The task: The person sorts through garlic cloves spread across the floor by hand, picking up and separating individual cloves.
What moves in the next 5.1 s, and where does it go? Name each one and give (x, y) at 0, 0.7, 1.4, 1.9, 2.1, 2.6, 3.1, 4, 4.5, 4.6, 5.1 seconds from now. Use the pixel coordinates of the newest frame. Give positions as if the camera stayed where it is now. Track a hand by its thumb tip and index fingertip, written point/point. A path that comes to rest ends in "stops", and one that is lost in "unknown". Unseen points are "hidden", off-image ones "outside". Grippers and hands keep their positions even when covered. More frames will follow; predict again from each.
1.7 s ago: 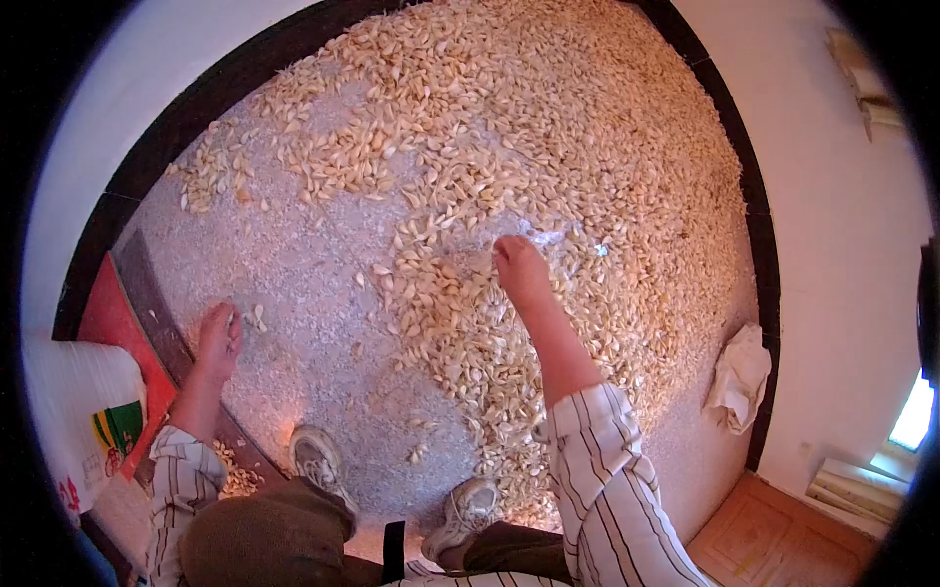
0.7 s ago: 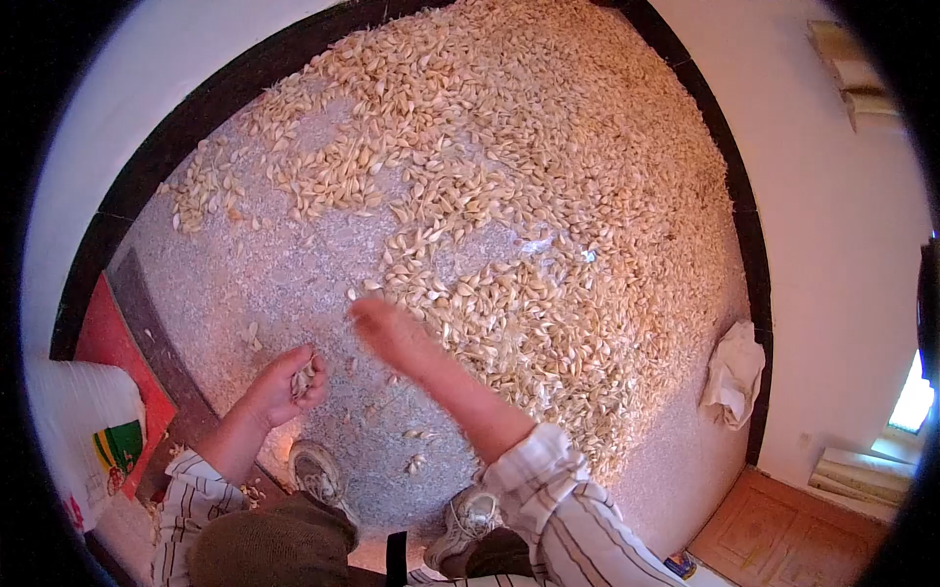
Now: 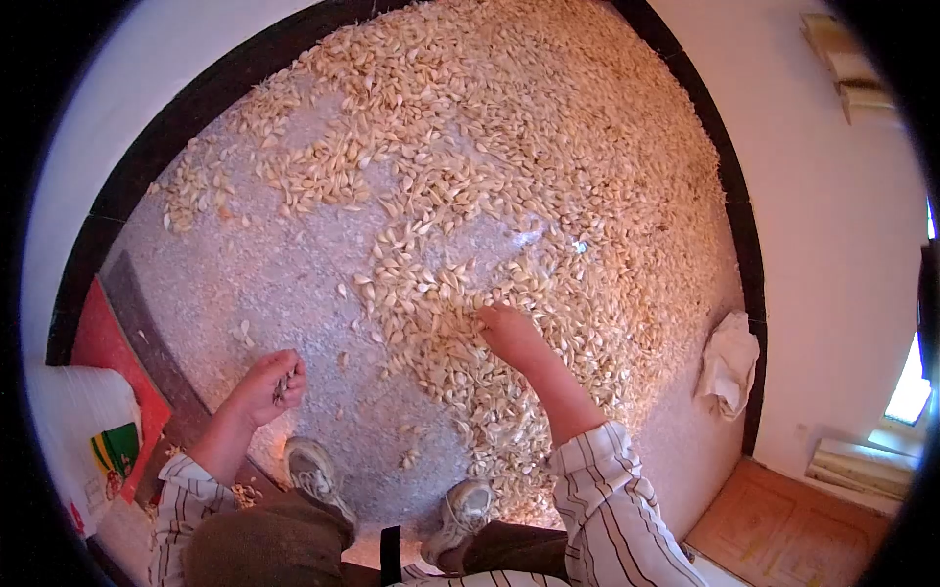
thin garlic clove: hidden hidden hidden hidden hidden hidden hidden hidden hidden (368, 285) (314, 360)
right hand: (489, 327)/(481, 319) (495, 283)/(495, 270) (480, 342)/(470, 328) (447, 267)/(442, 261) (459, 272)/(458, 263) (457, 279)/(457, 277) (392, 317)/(391, 290) (488, 295)/(490, 290) (370, 302)/(376, 292) (367, 294)/(376, 286) (323, 361)/(322, 353)

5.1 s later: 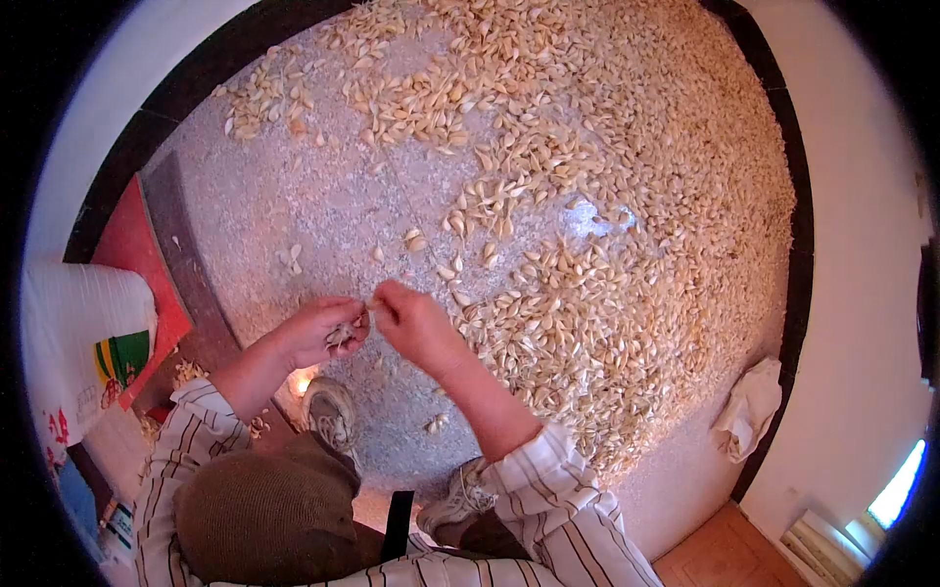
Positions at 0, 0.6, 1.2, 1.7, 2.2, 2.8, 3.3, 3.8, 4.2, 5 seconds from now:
pale garlic clove: hidden hidden hidden (553, 269) (551, 266) (566, 284) hidden hidden hidden hidden
right hand: (383, 308)/(383, 299) (469, 320)/(464, 307) (544, 343)/(542, 330) (547, 284)/(549, 274) (544, 280)/(552, 272) (572, 280)/(567, 276) (516, 323)/(508, 307) (634, 334)/(632, 321) (570, 321)/(567, 310) (584, 314)/(582, 306)

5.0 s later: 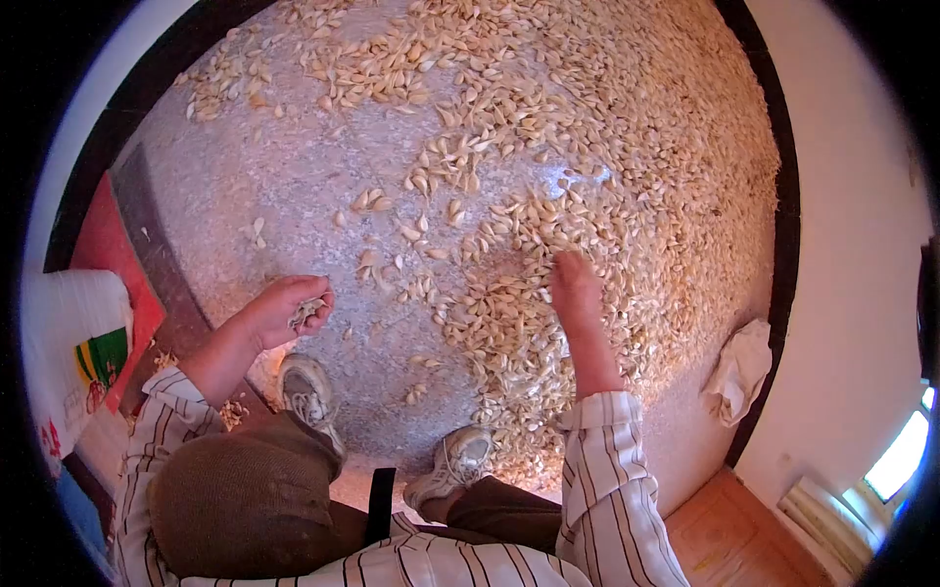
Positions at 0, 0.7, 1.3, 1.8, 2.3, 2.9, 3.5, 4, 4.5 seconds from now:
right hand: (559, 269)/(557, 261) (531, 247)/(538, 232) (524, 336)/(518, 326) (559, 299)/(556, 284) (462, 309)/(461, 298) (450, 293)/(439, 279) (401, 276)/(399, 261) (501, 254)/(508, 246) (355, 338)/(348, 329)

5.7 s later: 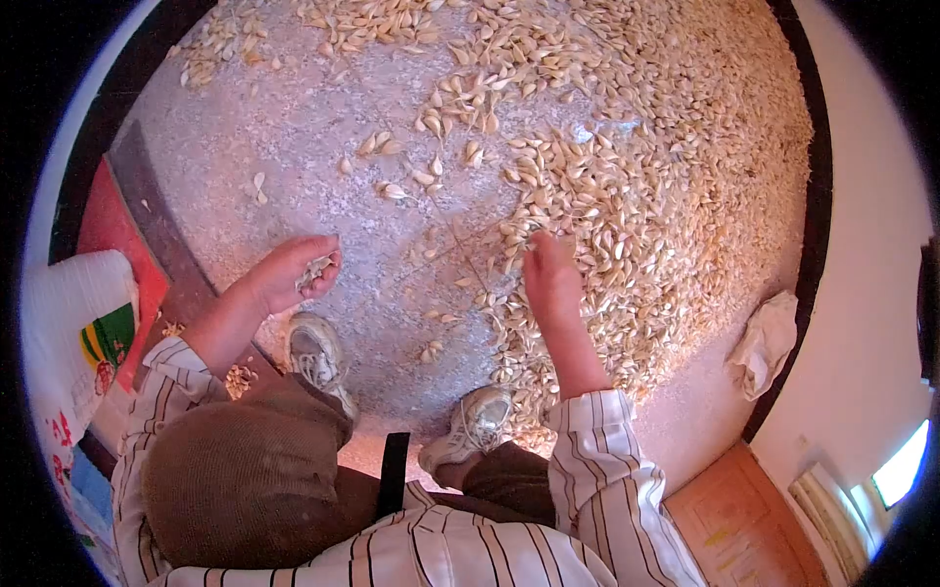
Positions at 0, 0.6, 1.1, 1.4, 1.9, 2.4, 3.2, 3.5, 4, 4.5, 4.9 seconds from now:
handful of small garlic cloves: (313, 271) (314, 273) (314, 272) (312, 273) (316, 272) (317, 273) (315, 272) (316, 272) (296, 261) (222, 201) hidden
left hand: (330, 237)/(331, 264) (332, 237)/(334, 263) (332, 239)/(333, 264) (331, 240)/(331, 265) (331, 241)/(333, 264) (333, 239)/(335, 263) (334, 241)/(335, 264) (334, 240)/(335, 264) (315, 222)/(313, 247) (223, 165)/(223, 186) (216, 138)/(215, 159)
right hand: (537, 251)/(545, 235) (516, 311)/(508, 298) (534, 275)/(529, 258) (524, 276)/(533, 258) (496, 283)/(498, 276) (435, 363)/(422, 353) (531, 269)/(539, 253) (474, 338)/(469, 327) (425, 309)/(415, 296) (435, 184)/(438, 174) (499, 143)/(488, 125)

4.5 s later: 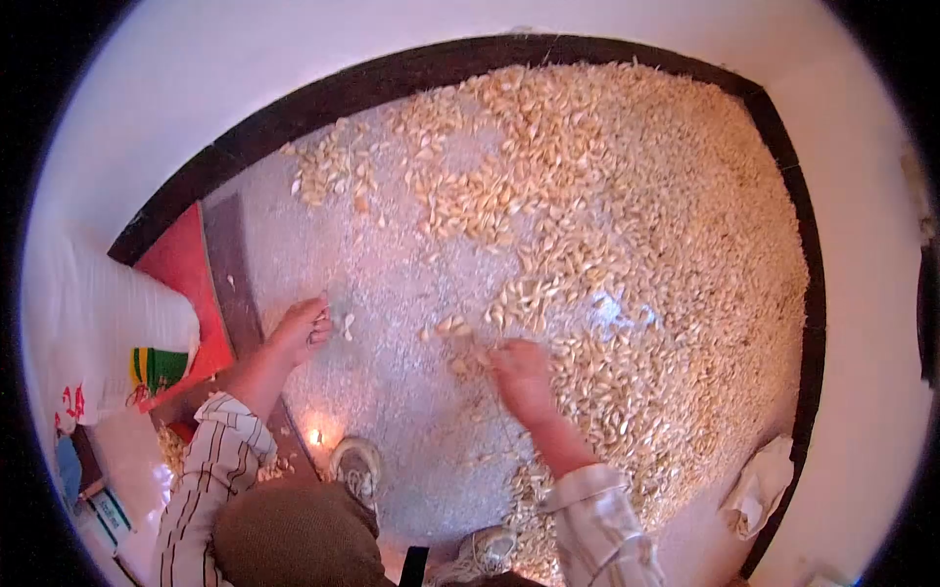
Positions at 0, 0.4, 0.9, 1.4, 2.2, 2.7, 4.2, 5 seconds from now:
left hand: (324, 295)/(321, 314) (318, 265)/(314, 283) (360, 224)/(350, 240) stops
right hand: (495, 370)/(498, 361) (544, 340)/(537, 323) (696, 279)/(717, 288) (587, 211)/(612, 187) (488, 358)/(486, 332) (508, 308)/(512, 292) (560, 290)/(564, 289) (558, 259)/(564, 256)

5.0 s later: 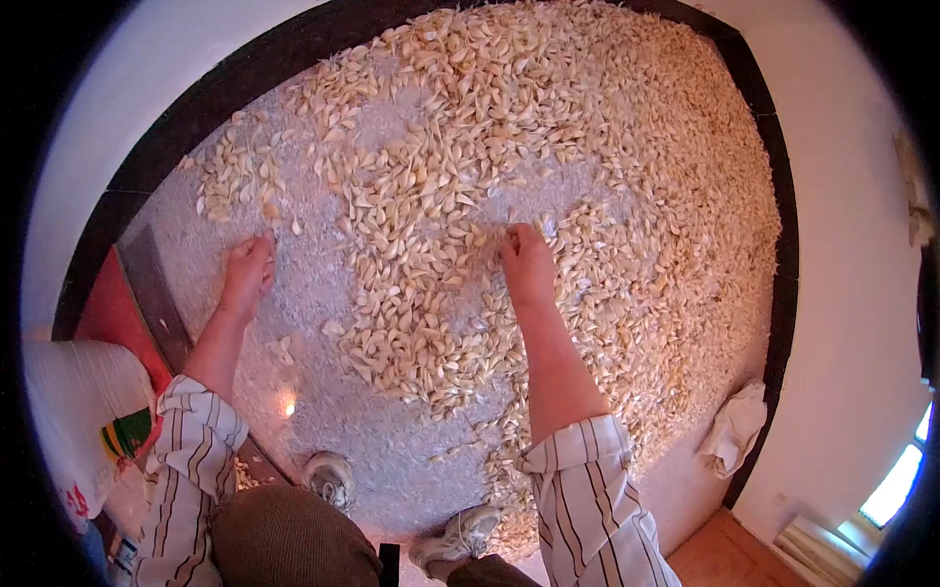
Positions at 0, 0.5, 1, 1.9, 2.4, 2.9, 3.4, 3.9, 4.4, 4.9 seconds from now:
handful of small garlic cloves: hidden hidden hidden hidden hidden hidden hidden (356, 370) (337, 378) (342, 431)
slender garlic clove: hidden hidden hidden hidden hidden (511, 247) (496, 256) (352, 351) hidden hidden
left hand: (269, 233)/(267, 254) (270, 231)/(267, 255) (269, 232)/(269, 253) (271, 232)/(268, 255) (271, 232)/(267, 256) (270, 232)/(268, 255) (269, 233)/(268, 255) (359, 311)/(372, 339) (355, 346)/(352, 366) (371, 413)/(365, 428)
right hand: (506, 240)/(513, 235) (500, 239)/(509, 238) (524, 262)/(519, 257) (532, 228)/(540, 220) (526, 241)/(533, 230) (516, 253)/(519, 241) (495, 262)/(505, 259) (363, 351)/(375, 344) (494, 329)/(488, 328) (422, 353)/(416, 348)

